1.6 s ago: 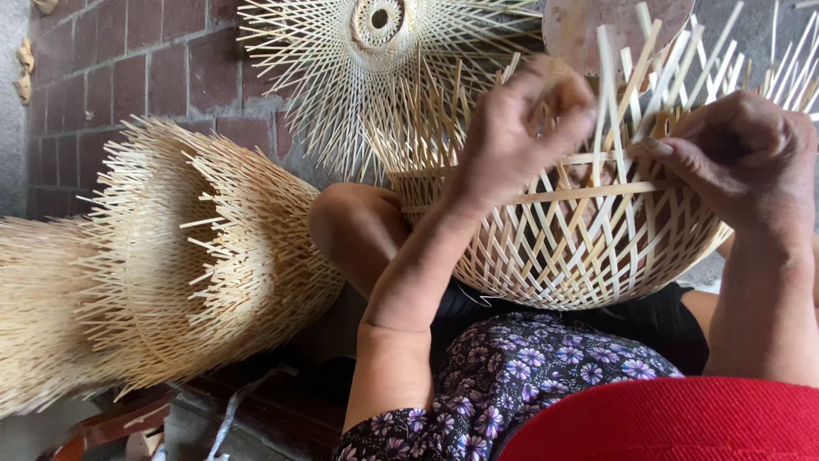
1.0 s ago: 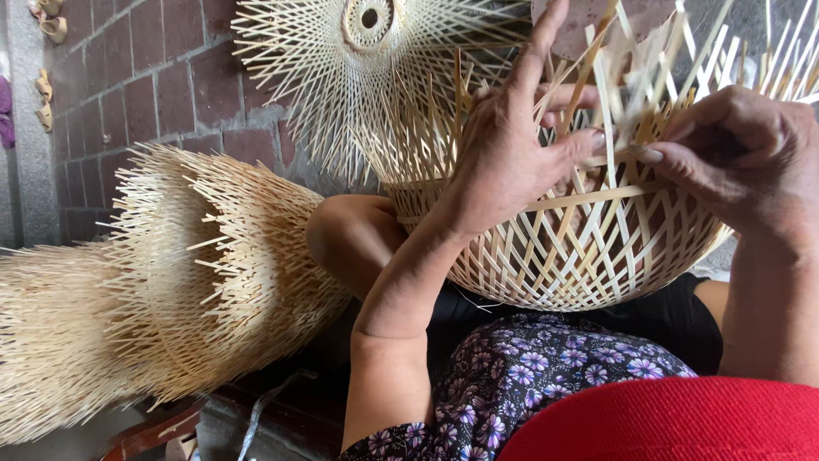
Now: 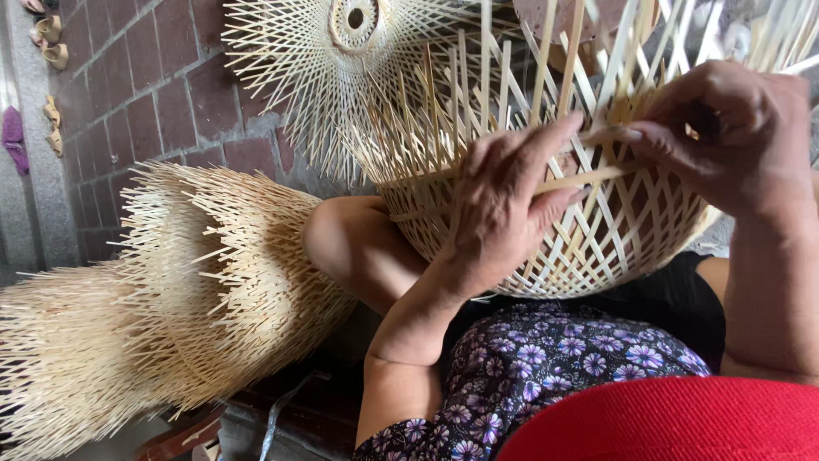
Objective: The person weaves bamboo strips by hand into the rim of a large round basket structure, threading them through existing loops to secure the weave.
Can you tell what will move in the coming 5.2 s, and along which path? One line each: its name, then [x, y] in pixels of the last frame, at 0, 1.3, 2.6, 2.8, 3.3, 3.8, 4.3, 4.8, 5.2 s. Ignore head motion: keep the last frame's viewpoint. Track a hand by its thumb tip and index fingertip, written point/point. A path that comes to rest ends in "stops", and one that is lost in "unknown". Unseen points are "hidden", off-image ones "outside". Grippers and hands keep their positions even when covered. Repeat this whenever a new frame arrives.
large round open-weave bamboo basket: [557, 173] [586, 181] [612, 169] [621, 164] [609, 168] [609, 160] [555, 149] [561, 149] [561, 157]
long thin bamboo strip: [608, 133] [748, 99] [772, 98] [760, 96] [757, 104] [720, 86] [619, 84] [637, 83] [638, 83]
left hand: [588, 185]/[569, 117] [595, 172]/[597, 120] [592, 155]/[590, 128] [592, 153]/[592, 125] [604, 151]/[601, 120] [589, 153]/[569, 115] [493, 146]/[479, 123] [507, 148]/[493, 118] [516, 165]/[493, 117]
right hand: [648, 126]/[661, 119] [712, 121]/[708, 104] [673, 121]/[672, 80] [728, 80]/[730, 43] [658, 126]/[655, 76] [710, 117]/[710, 104] [634, 156]/[642, 137] [653, 155]/[669, 150] [665, 153]/[681, 142]

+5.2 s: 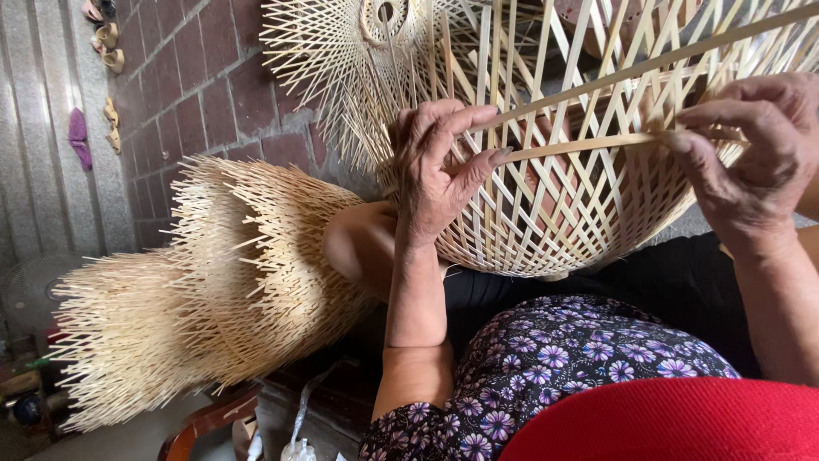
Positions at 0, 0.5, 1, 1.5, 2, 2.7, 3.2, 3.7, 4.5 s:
large round open-weave bamboo basket: [563, 147] [563, 151] [557, 145] [567, 138] [551, 150] [533, 163] [524, 163] [523, 171] [519, 170]
long thin bamboo strip: [633, 70] [624, 73] [603, 70] [602, 66] [614, 66] [631, 114] [615, 120] [610, 124] [604, 125]
left hand: [510, 159]/[487, 112] [510, 160]/[489, 117] [515, 153]/[491, 107] [513, 153]/[488, 106] [526, 141]/[513, 90] [509, 137]/[501, 123] [504, 135]/[498, 124] [503, 142]/[492, 127] [470, 141]/[480, 103]
right hand: [680, 138]/[699, 126] [770, 72]/[762, 19] [777, 58]/[747, 12] [816, 40]/[798, 2] [668, 88]/[676, 76] [565, 122]/[560, 80] [556, 108]/[567, 99] [538, 103]/[541, 85] [519, 115]/[534, 100]

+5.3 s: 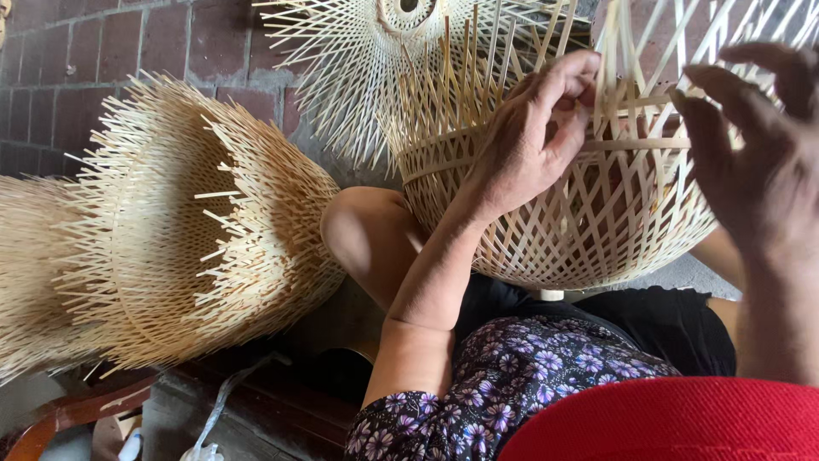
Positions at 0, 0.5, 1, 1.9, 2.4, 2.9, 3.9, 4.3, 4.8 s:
large round open-weave bamboo basket: [589, 156] [580, 149] [576, 151] [582, 154] [589, 153] [592, 155] [569, 149] [574, 155] [618, 156]
long thin bamboo strip: [653, 101] [640, 100] [625, 105] [629, 108] [636, 109] [633, 113] [618, 94] [606, 106] [650, 115]
left hand: [588, 111]/[593, 61] [590, 83]/[577, 35] [536, 87]/[533, 73] [585, 81]/[573, 63] [607, 71]/[598, 57] [620, 85]/[618, 73] [533, 172]/[526, 176] [524, 212]/[515, 216] [620, 144]/[631, 84]
right hand: [673, 106]/[695, 100] [677, 101]/[682, 98] [688, 106]/[693, 108] [679, 105]/[686, 107] [671, 109]/[680, 112] [666, 106]/[676, 110] [681, 103]/[678, 114] [668, 109]/[675, 103] [672, 110]/[676, 112]

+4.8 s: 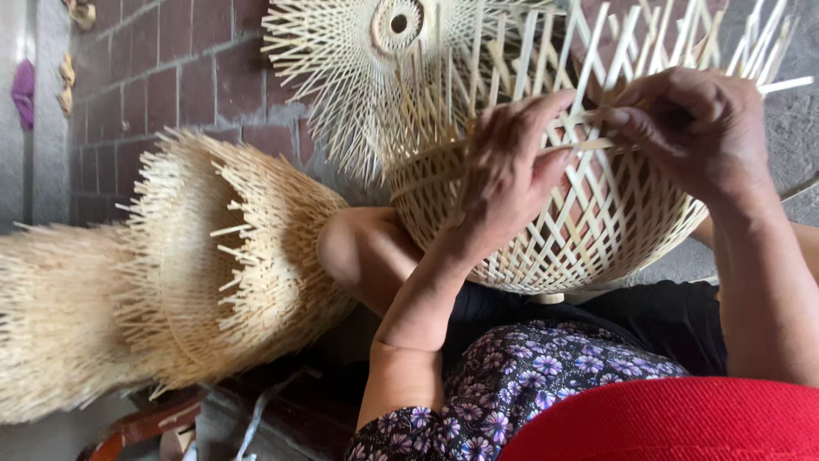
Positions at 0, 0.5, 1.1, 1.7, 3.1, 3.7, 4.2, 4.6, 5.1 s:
long thin bamboo strip: [595, 117] [695, 99] [704, 108] [704, 131] [702, 132] [705, 118] [705, 105] [704, 103] [712, 95]
left hand: [575, 146]/[565, 91] [561, 138]/[574, 101] [570, 133]/[575, 113] [574, 146]/[575, 122] [606, 139]/[601, 122] [603, 146]/[592, 99] [609, 143]/[600, 116] [617, 147]/[602, 127] [603, 141]/[594, 126]
right hand: [616, 110]/[622, 111] [716, 119]/[723, 102] [661, 124]/[659, 117] [649, 102]/[630, 80] [625, 128]/[617, 97] [657, 114]/[652, 107] [667, 122]/[660, 128] [676, 129]/[664, 133] [665, 106]/[647, 99]

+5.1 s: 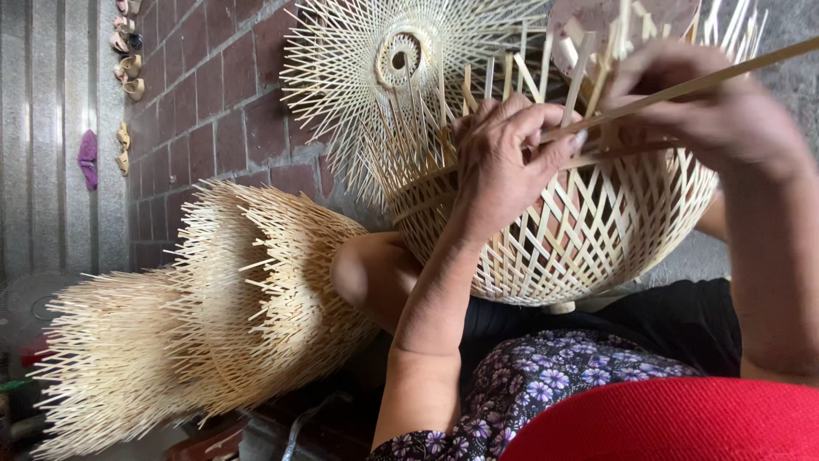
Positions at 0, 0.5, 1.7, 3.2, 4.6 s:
large round open-weave bamboo basket: [557, 173] [555, 170] [551, 176] [575, 170] [560, 160]
long thin bamboo strip: [678, 90] [674, 102] [618, 120] [610, 120] [596, 112]
left hand: [579, 144]/[568, 131] [557, 156]/[555, 116] [541, 130]/[535, 94] [565, 106]/[554, 100] [547, 158]/[527, 123]
right hand: [631, 106]/[614, 101] [580, 135]/[589, 127] [637, 114]/[663, 103] [649, 102]/[663, 111] [652, 88]/[666, 92]

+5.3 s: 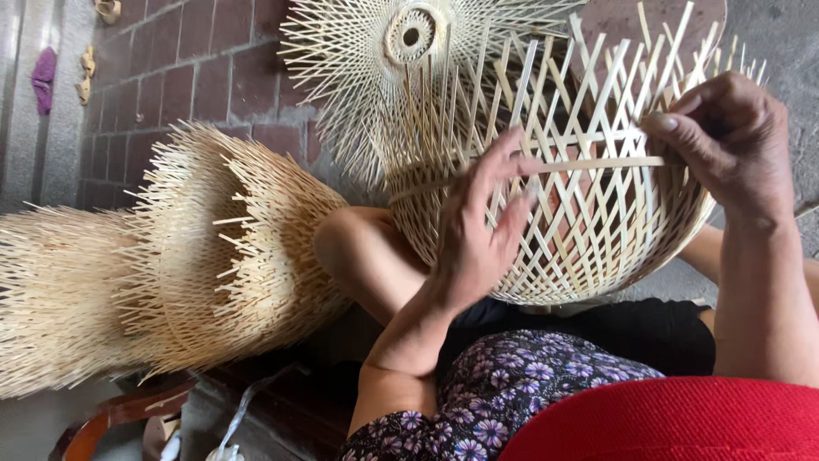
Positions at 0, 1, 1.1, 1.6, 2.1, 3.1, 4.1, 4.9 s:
large round open-weave bamboo basket: [557, 177] [519, 175] [514, 167] [543, 185] [558, 190] [569, 182] [540, 178] [549, 180]
long thin bamboo strip: [601, 136] [569, 137] [563, 126] hidden hidden [578, 149] [654, 170] [644, 144]
left hand: [534, 184]/[514, 134] [499, 173]/[479, 135] [494, 162]/[480, 135] [506, 199]/[451, 146] [395, 199]/[384, 157] [413, 170]/[395, 156] [531, 174]/[526, 154] [541, 173]/[529, 143]
right hand: [667, 119]/[675, 126] [656, 126]/[672, 131] [655, 118]/[666, 121] [638, 88]/[637, 85] [667, 95]/[655, 86] [808, 120]/[782, 111] [614, 152]/[619, 120] [570, 168]/[577, 144]

